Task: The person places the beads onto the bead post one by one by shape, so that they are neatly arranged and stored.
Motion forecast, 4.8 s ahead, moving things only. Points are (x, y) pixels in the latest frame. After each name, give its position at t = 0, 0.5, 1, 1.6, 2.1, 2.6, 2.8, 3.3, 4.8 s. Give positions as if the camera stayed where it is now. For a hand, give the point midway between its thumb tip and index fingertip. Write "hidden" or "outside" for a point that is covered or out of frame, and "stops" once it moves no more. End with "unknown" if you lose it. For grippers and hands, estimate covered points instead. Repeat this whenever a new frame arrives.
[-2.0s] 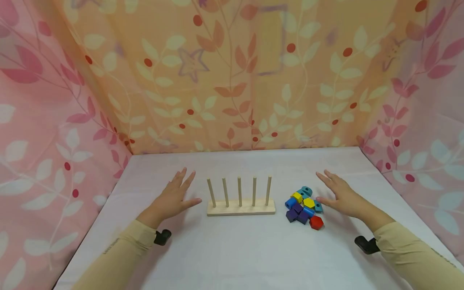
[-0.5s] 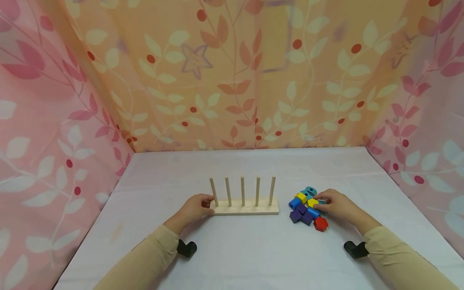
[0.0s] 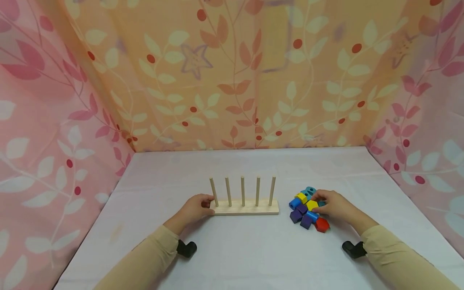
yellow hexagonal bead: (312, 205) (313, 201) (313, 189) (297, 171) (271, 165) (237, 169) (226, 171) (211, 172) (215, 196)
right hand: (311, 208) (313, 204) (310, 190) (294, 173) (266, 167) (234, 171) (223, 173) (208, 173) (215, 196)

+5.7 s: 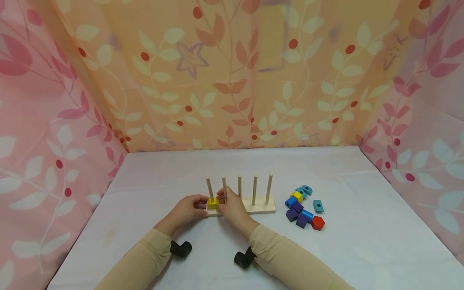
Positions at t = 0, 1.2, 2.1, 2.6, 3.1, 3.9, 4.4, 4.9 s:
yellow hexagonal bead: (297, 197) (297, 197) (297, 197) (297, 197) (297, 197) (296, 196) (297, 192) (299, 179)
right hand: (217, 202) (233, 195) (307, 188) (320, 194) (307, 197) (296, 199) (299, 194) (302, 180)

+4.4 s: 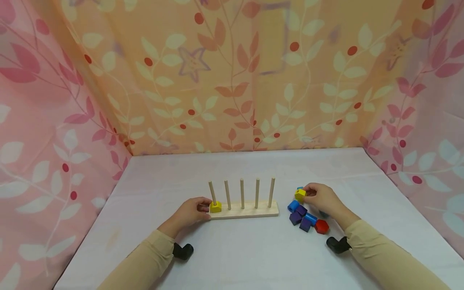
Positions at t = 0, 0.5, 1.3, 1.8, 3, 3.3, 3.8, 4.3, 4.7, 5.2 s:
yellow hexagonal bead: (300, 195) (302, 182) (281, 158) (254, 158) (207, 175) (209, 177) (209, 183) (212, 195) (214, 199) (214, 201)
right hand: (303, 197) (306, 183) (283, 159) (254, 160) (206, 177) (207, 179) (209, 181) (213, 195) (215, 200) (216, 202)

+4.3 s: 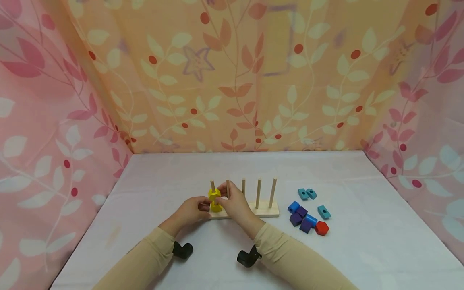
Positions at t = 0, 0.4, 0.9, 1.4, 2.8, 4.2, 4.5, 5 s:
right hand: (215, 195) (216, 199) (218, 201) (222, 197) (298, 210) (321, 231) (321, 234) (318, 223)

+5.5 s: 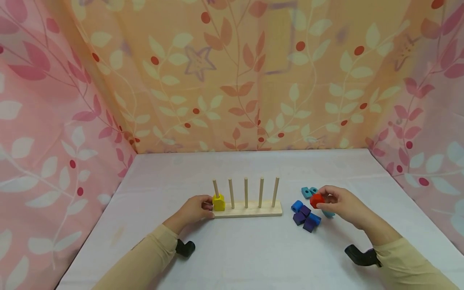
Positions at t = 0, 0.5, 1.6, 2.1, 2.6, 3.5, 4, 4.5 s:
red hexagonal bead: (317, 201) (303, 184) (230, 171) (218, 171) (214, 176) (215, 184) (215, 186) (217, 191)
right hand: (315, 202) (301, 185) (228, 173) (215, 172) (213, 176) (215, 182) (216, 187) (217, 191)

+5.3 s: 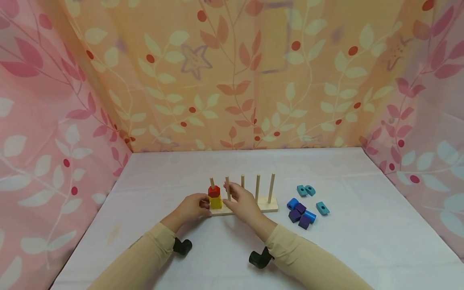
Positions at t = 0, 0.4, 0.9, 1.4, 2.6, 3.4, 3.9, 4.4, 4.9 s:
purple cube bead: (300, 208) (300, 208) (300, 208) (300, 208) (303, 206) (303, 182) (294, 160) (269, 156) (235, 166)
right hand: (222, 192) (236, 193) (275, 190) (303, 199) (300, 208) (301, 182) (293, 161) (268, 156) (234, 168)

